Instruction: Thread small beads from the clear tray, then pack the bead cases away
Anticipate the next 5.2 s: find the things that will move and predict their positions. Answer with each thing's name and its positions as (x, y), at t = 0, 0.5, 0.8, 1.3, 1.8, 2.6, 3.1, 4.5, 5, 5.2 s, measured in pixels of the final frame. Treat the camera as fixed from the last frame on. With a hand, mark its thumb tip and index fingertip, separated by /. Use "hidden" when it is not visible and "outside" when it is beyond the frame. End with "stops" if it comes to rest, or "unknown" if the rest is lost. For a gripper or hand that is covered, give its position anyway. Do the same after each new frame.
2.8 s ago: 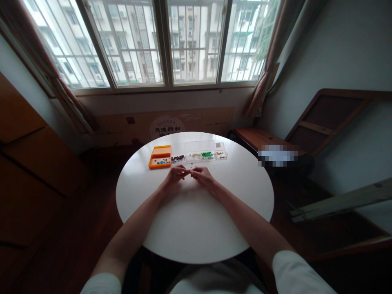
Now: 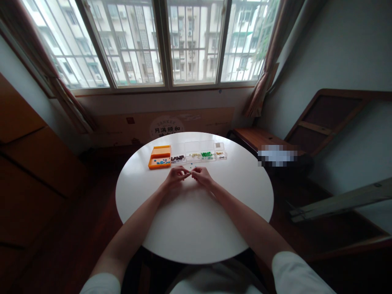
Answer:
right hand: (191, 172)/(191, 175) (190, 173)/(190, 174) (190, 173)/(190, 174) (190, 172)/(191, 174) (191, 172)/(190, 173) (190, 172)/(190, 174) (190, 172)/(190, 174) (201, 169)/(197, 167) (197, 165)/(196, 165) (191, 166)/(190, 167)

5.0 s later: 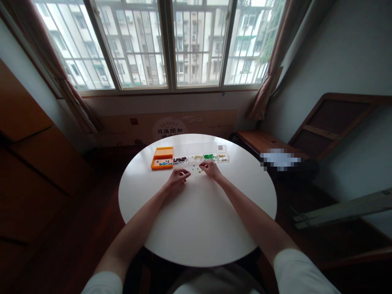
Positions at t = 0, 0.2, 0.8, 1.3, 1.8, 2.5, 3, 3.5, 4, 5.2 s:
small whitish bead: (200, 166) (193, 168) (192, 172) stops
right hand: (200, 167)/(199, 167) (193, 168)/(193, 169) (192, 172)/(191, 175) stops

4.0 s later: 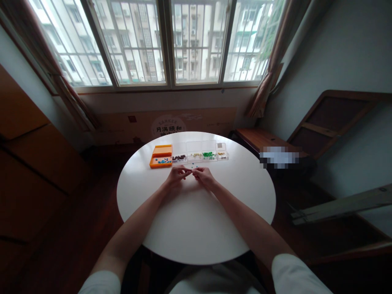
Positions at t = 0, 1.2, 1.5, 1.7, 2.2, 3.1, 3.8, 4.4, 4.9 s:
small whitish bead: (192, 171) (192, 171) (192, 170) (193, 165) (192, 152) hidden hidden hidden hidden
left hand: (191, 173)/(191, 171) (191, 172)/(191, 171) (189, 171)/(189, 171) (185, 167)/(184, 168) (187, 167)/(186, 169) (190, 170)/(188, 172) (190, 171)/(190, 171) (191, 173)/(191, 173) (191, 174)/(191, 173)
right hand: (192, 171)/(192, 172) (192, 171)/(192, 172) (192, 170)/(193, 170) (193, 164)/(194, 166) (190, 156)/(191, 153) (201, 168)/(198, 167) (194, 167)/(193, 167) (191, 172)/(192, 173) (192, 173)/(191, 174)

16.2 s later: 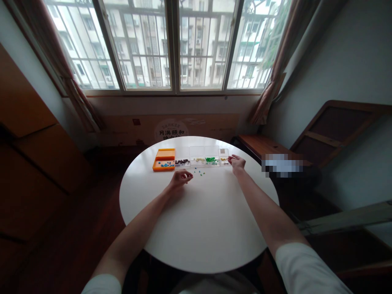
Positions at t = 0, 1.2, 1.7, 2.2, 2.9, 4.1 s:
small green bead: (204, 173) (202, 173) (194, 174) stops
right hand: (229, 159)/(231, 156) (203, 176)/(201, 175) (195, 176)/(194, 174) (194, 176)/(195, 175) stops

